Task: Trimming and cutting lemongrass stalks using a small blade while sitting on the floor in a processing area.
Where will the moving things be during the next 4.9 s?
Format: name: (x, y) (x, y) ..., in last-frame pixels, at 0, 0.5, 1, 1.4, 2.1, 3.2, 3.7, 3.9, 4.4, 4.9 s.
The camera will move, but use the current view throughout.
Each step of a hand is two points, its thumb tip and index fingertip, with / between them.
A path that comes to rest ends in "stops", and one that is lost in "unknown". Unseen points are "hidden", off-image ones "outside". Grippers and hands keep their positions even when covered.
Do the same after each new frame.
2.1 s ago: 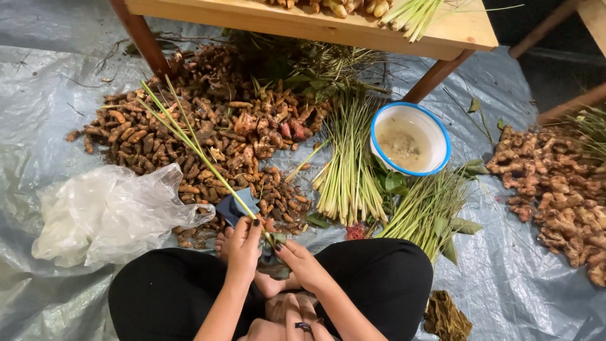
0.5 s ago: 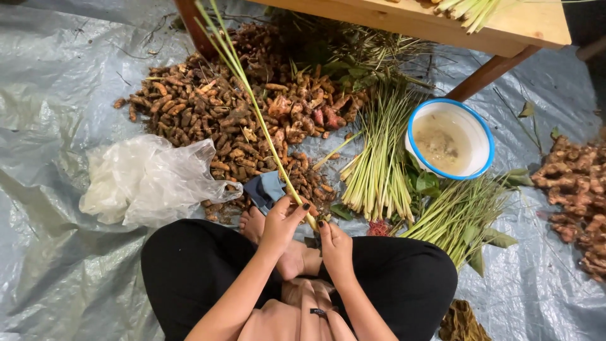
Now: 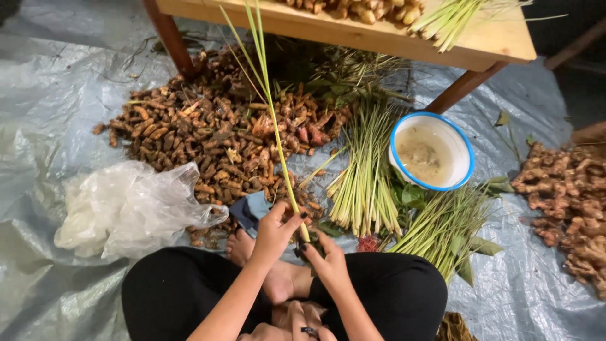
lemongrass stalk: (277, 137) (407, 82) outside outside hidden hidden hidden hidden hidden hidden
lemongrass stalk: hidden hidden hidden hidden hidden hidden (369, 160) (369, 161) (354, 182) (362, 197)
gray-green cloth: (309, 243) (360, 193) (403, 62) (399, 59) (385, 191) (374, 210) (363, 211) (364, 209) (355, 210) (352, 212)
left hand: (303, 217)/(302, 212) (298, 213)/(299, 197) (266, 201)/(264, 195) (272, 199)/(271, 194) (269, 203)/(267, 196) (355, 211)/(341, 207) (347, 196)/(339, 200) (330, 197)/(324, 198) (297, 240)/(306, 244) (314, 256)/(321, 260)
right hand: (307, 250)/(310, 231) (367, 185)/(360, 188) (414, 52)/(409, 65) (420, 37)/(410, 49) (400, 184)/(398, 182) (382, 203)/(383, 207) (368, 204)/(369, 206) (369, 204)/(369, 204) (370, 206)/(363, 207) (359, 212)/(351, 206)

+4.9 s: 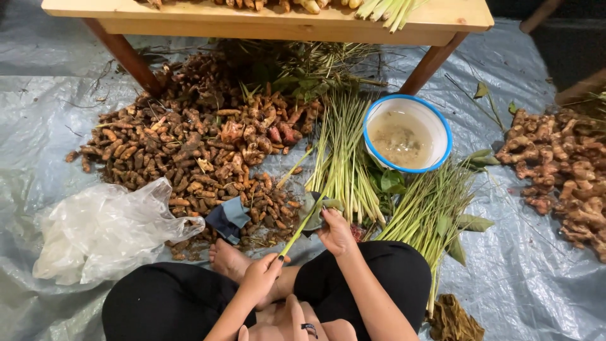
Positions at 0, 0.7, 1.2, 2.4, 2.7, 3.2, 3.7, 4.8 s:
lemongrass stalk: (325, 194) (320, 201) (309, 215) (298, 200) (305, 197) (293, 173) (238, 165) (235, 154)
gray-green cloth: (317, 210) (302, 216) (320, 197) (281, 213) (299, 199) (274, 233) (267, 249) (271, 258)
left hand: (279, 261)/(288, 263) (265, 266)/(272, 276) (225, 289)/(231, 300) (252, 266)/(265, 269) (260, 280)/(271, 280) (270, 260)/(272, 255) (252, 227)/(259, 225) (256, 242)/(265, 230)
right hand: (324, 210)/(316, 204) (317, 203)/(311, 203) (333, 183)/(330, 183) (298, 201)/(290, 198) (313, 188)/(304, 187) (277, 233)/(268, 236) (270, 249)/(264, 242) (273, 253)/(263, 254)

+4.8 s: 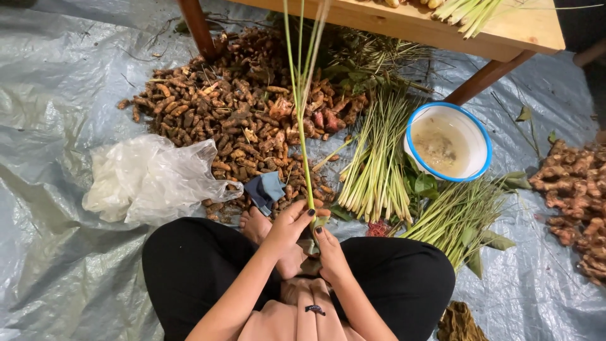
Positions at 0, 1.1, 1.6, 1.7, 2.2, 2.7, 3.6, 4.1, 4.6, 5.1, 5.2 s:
lemongrass stalk: (301, 128) (290, 130) (380, 170) (383, 171) (378, 199) (367, 206) (324, 151) (374, 175) (370, 176) (346, 152) (325, 147)
gray-green cloth: (314, 233) (324, 229) (333, 211) (332, 211) (350, 206) (381, 187) (344, 221) (349, 197) (347, 200) (328, 223) (319, 228)
left hand: (312, 213)/(321, 204) (298, 210)/(294, 207) (318, 238)/(314, 235) (320, 240)/(320, 234) (297, 255)/(297, 255) (266, 265)/(268, 262) (277, 233)/(283, 237) (316, 243)/(323, 244) (317, 262)/(320, 259) (309, 243)/(305, 240) (303, 227)/(302, 212)
right hand: (319, 229)/(307, 229) (340, 222)/(326, 224) (341, 217)/(333, 208) (341, 215)/(335, 209) (363, 197)/(355, 197) (395, 178)/(391, 179) (359, 215)/(351, 209) (361, 192)/(352, 193) (362, 194)/(351, 188) (336, 222)/(325, 217) (329, 226)/(319, 225)

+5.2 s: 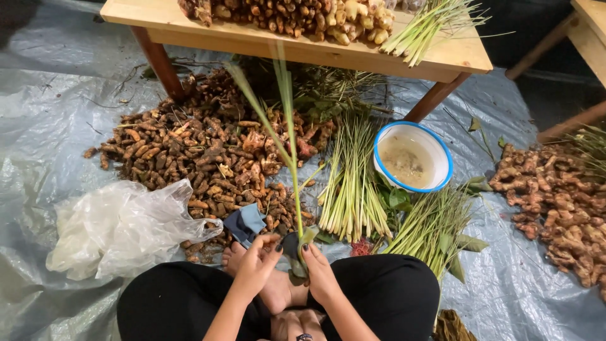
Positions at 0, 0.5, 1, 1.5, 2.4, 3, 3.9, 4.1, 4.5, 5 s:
lemongrass stalk: (294, 172) (219, 178) (198, 172) (203, 177) (232, 161) (332, 195) (343, 228) (348, 232) (300, 232) (325, 200)
gray-green cloth: (297, 252) (281, 266) (281, 266) (281, 265) (283, 264) (301, 240) (354, 213) (371, 211) (408, 203) (311, 229)
left hand: (281, 253)/(279, 238) (256, 236)/(258, 232) (252, 236)/(267, 231) (260, 243)/(267, 241) (270, 245)/(273, 241) (289, 258)/(287, 246) (265, 289)/(270, 282) (248, 297)/(256, 295) (211, 298)/(218, 300) (276, 266)/(282, 261)
right hand: (306, 249)/(297, 249) (282, 275)/(276, 279) (283, 272)/(278, 280) (280, 280)/(279, 278) (286, 274)/(287, 279) (314, 240)/(308, 233) (370, 207)/(360, 202) (389, 203)/(381, 201) (426, 200)/(421, 195) (333, 220)/(319, 216)

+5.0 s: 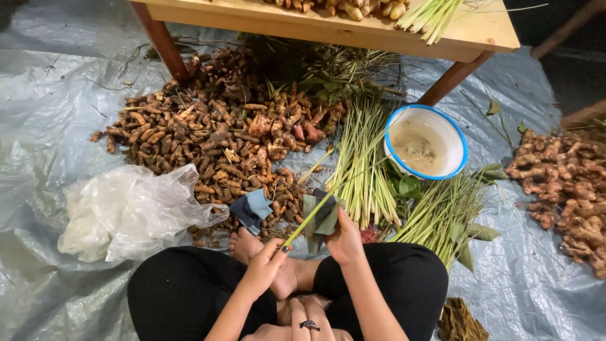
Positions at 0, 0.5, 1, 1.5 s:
lemongrass stalk: (335, 188) (347, 193) (332, 170) (252, 169)
gray-green cloth: (320, 217) (338, 199) (303, 230) (283, 247)
left hand: (283, 253)/(289, 248) (302, 273)/(308, 271) (303, 259)/(301, 260) (280, 231)/(290, 222)
right hand: (342, 209)/(328, 204) (361, 184)/(350, 183) (318, 218)/(307, 217) (284, 249)/(275, 246)

